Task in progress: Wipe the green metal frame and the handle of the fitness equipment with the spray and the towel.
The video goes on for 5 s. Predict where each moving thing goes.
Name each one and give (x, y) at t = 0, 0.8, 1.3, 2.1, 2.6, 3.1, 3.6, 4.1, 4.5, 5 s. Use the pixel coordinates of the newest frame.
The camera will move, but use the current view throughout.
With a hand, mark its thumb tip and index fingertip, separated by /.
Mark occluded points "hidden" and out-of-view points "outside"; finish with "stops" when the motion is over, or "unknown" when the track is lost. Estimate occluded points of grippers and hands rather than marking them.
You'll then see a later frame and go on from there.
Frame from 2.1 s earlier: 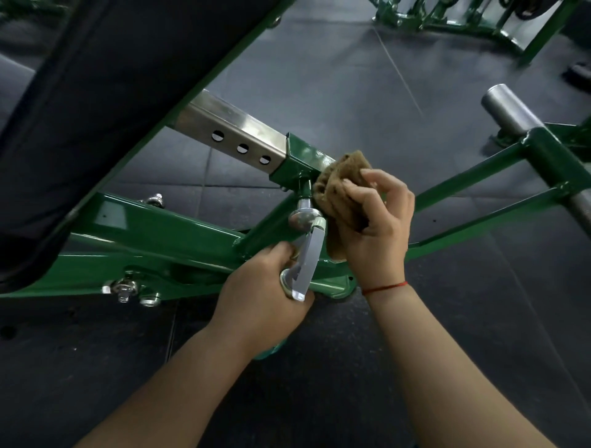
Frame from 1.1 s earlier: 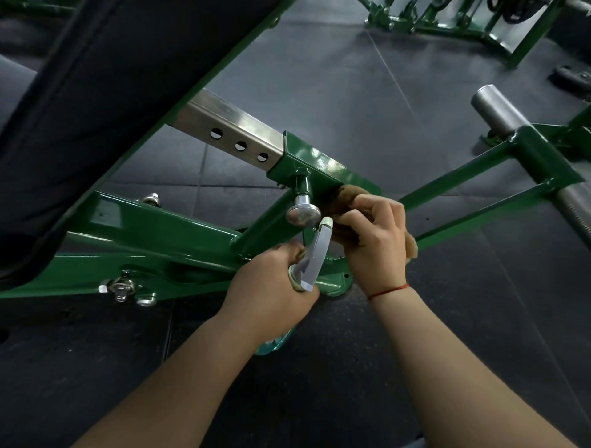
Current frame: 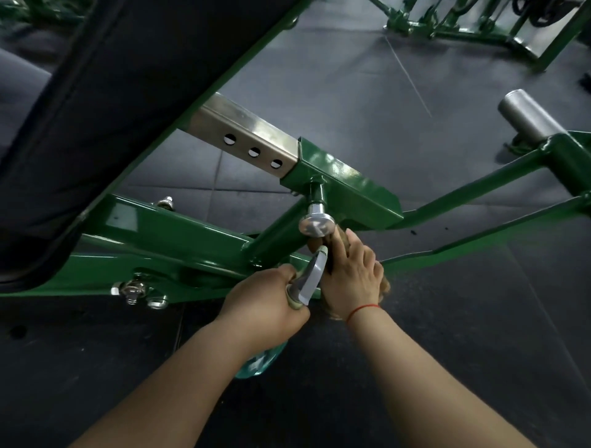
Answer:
teal spray bottle: (281, 316) (273, 318) (273, 324) (324, 331) (381, 305) (393, 311) (375, 305) (344, 312) (313, 320) (295, 328)
brown towel: (344, 268) (339, 261) (362, 290) (398, 276) (531, 221) (525, 233) (520, 240) (462, 261) (385, 276) (358, 283)
left hand: (306, 300)/(301, 292) (298, 297)/(293, 292) (299, 304)/(298, 297) (350, 316)/(343, 307) (412, 294)/(409, 286) (427, 302)/(421, 291) (408, 295)/(403, 285) (373, 303)/(368, 296) (337, 308)/(330, 302) (319, 316)/(307, 308)
right hand: (318, 261)/(332, 227) (329, 227)/(335, 237) (327, 261)/(335, 257) (385, 283)/(380, 271) (526, 221)/(579, 223) (537, 228)/(582, 232) (538, 234)/(588, 232) (472, 255)/(514, 259) (382, 276)/(429, 277) (347, 283)/(394, 284)

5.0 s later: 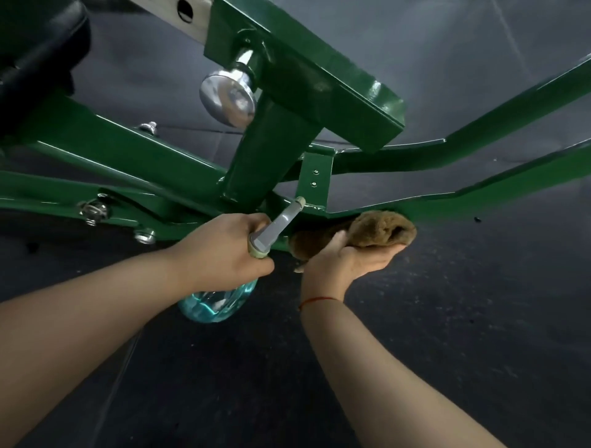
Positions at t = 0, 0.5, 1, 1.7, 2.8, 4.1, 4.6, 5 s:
teal spray bottle: (240, 268) (230, 281) (181, 287) (107, 283) (93, 292) (45, 297) (53, 302) (108, 296)
brown towel: (351, 235) (327, 242) (343, 260) (247, 244) (227, 243) (157, 247) (212, 236) (269, 237)
left hand: (273, 258)/(264, 249) (261, 274)/(257, 261) (209, 277)/(203, 271) (134, 274)/(139, 267) (118, 280)/(123, 269) (60, 285)/(72, 278) (67, 291)/(83, 281) (129, 284)/(136, 272)
right hand: (336, 233)/(401, 241) (331, 233)/(384, 243) (350, 247)/(413, 248) (243, 235)/(288, 247) (226, 231)/(267, 238) (148, 248)/(135, 239) (179, 257)/(180, 247) (230, 252)/(228, 246)

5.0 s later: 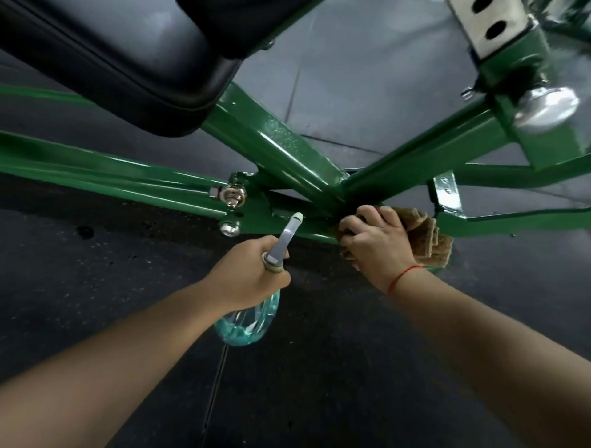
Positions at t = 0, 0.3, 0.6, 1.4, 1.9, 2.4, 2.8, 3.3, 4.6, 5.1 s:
teal spray bottle: (260, 286) (307, 275) (362, 257) (298, 271) (268, 271) (238, 272) (225, 267) (228, 277) (284, 301) (247, 319)
brown towel: (404, 236) (426, 229) (460, 237) (388, 208) (360, 195) (337, 209) (297, 191) (280, 175) (332, 241) (315, 238)
left hand: (286, 275)/(288, 263) (336, 269)/(336, 258) (392, 245)/(380, 238) (324, 251)/(319, 242) (292, 252)/(281, 247) (263, 250)/(260, 237) (245, 247)/(236, 244) (244, 257)/(235, 252) (309, 282)/(295, 275) (281, 297)/(268, 288)
right hand: (354, 249)/(350, 243) (398, 233)/(393, 217) (483, 219)/(515, 203) (412, 200)/(442, 175) (356, 193)/(416, 186) (362, 193)/(378, 209) (295, 180)/(298, 140) (277, 195)/(250, 169) (321, 253)/(304, 236) (288, 247)/(282, 232)

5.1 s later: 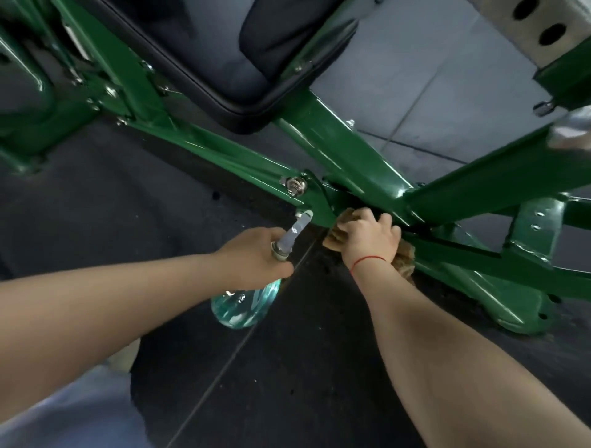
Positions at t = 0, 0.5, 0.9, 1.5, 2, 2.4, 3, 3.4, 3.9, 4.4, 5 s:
teal spray bottle: (262, 273) (214, 236) (206, 209) (170, 194) (158, 186) (143, 174) (143, 191) (149, 198) (170, 212) (191, 223) (183, 224)
brown towel: (368, 242) (309, 204) (260, 185) (212, 162) (228, 170) (189, 152) (216, 167) (206, 158) (251, 183) (265, 224) (301, 218)
left hand: (291, 267)/(288, 259) (234, 229)/(236, 220) (220, 206)/(212, 201) (182, 185)/(178, 183) (169, 177)/(169, 174) (155, 166)/(151, 165) (153, 180)/(155, 179) (159, 186)/(161, 184) (183, 201)/(184, 199) (204, 214)/(206, 213) (194, 215)/(198, 215)
right hand: (339, 242)/(338, 228) (306, 193)/(308, 157) (265, 167)/(278, 140) (202, 139)/(221, 132) (222, 150)/(245, 143) (179, 152)/(186, 132) (210, 167)/(219, 144) (204, 175)/(197, 145) (249, 155)/(258, 158) (270, 239)/(256, 215) (291, 227)/(293, 199)

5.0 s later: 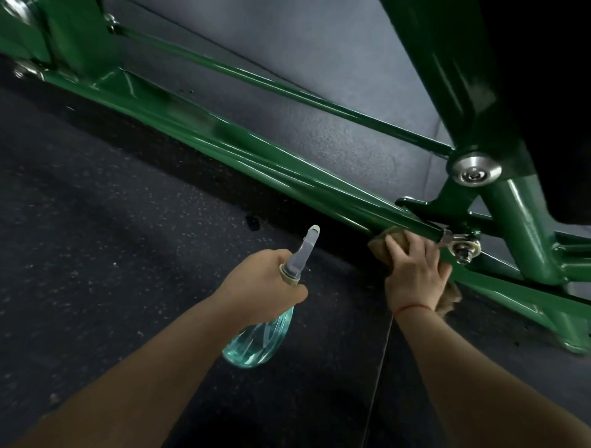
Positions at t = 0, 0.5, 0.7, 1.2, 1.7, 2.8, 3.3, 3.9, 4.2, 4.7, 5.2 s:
teal spray bottle: (274, 301) (301, 304) (298, 303) (248, 297) (207, 268) (9, 199) (42, 194) outside outside outside (10, 168)
brown towel: (411, 266) (425, 303) (384, 298) (267, 244) (347, 212) (195, 159) (221, 162) (92, 101) (64, 93) (132, 122) (231, 163)
left hand: (297, 287)/(293, 281) (325, 292)/(318, 287) (322, 289)/(317, 283) (304, 252)/(274, 254) (247, 256)/(239, 251) (50, 168)/(53, 166) (73, 171)/(76, 164) outside outside outside (38, 143)/(42, 135)
right hand: (394, 276)/(389, 238) (428, 301)/(440, 271) (398, 282)/(402, 256) (278, 205)/(266, 173) (360, 170)/(354, 146) (165, 138)/(180, 102) (202, 146)/(201, 110) (85, 115)/(53, 61) (50, 95)/(14, 80) (115, 116)/(94, 114) (228, 150)/(193, 140)

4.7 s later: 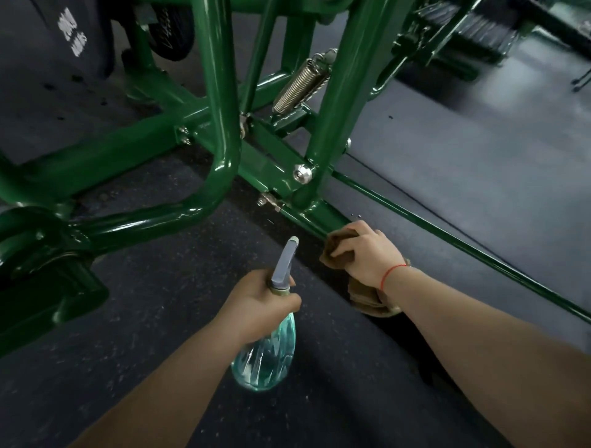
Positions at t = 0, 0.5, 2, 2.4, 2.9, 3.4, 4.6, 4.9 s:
teal spray bottle: (272, 318) (315, 335) outside outside outside hidden hidden hidden
brown towel: (360, 272) (476, 352) (524, 395) (588, 433) (558, 433) outside hidden hidden
left hand: (292, 297)/(296, 287) (341, 317)/(341, 308) outside/(532, 447) outside outside outside unknown
right hand: (344, 262)/(329, 258) (460, 329)/(435, 317) (517, 377)/(506, 345) (588, 406)/(573, 385) (546, 405)/(524, 368) outside/(300, 397) unknown

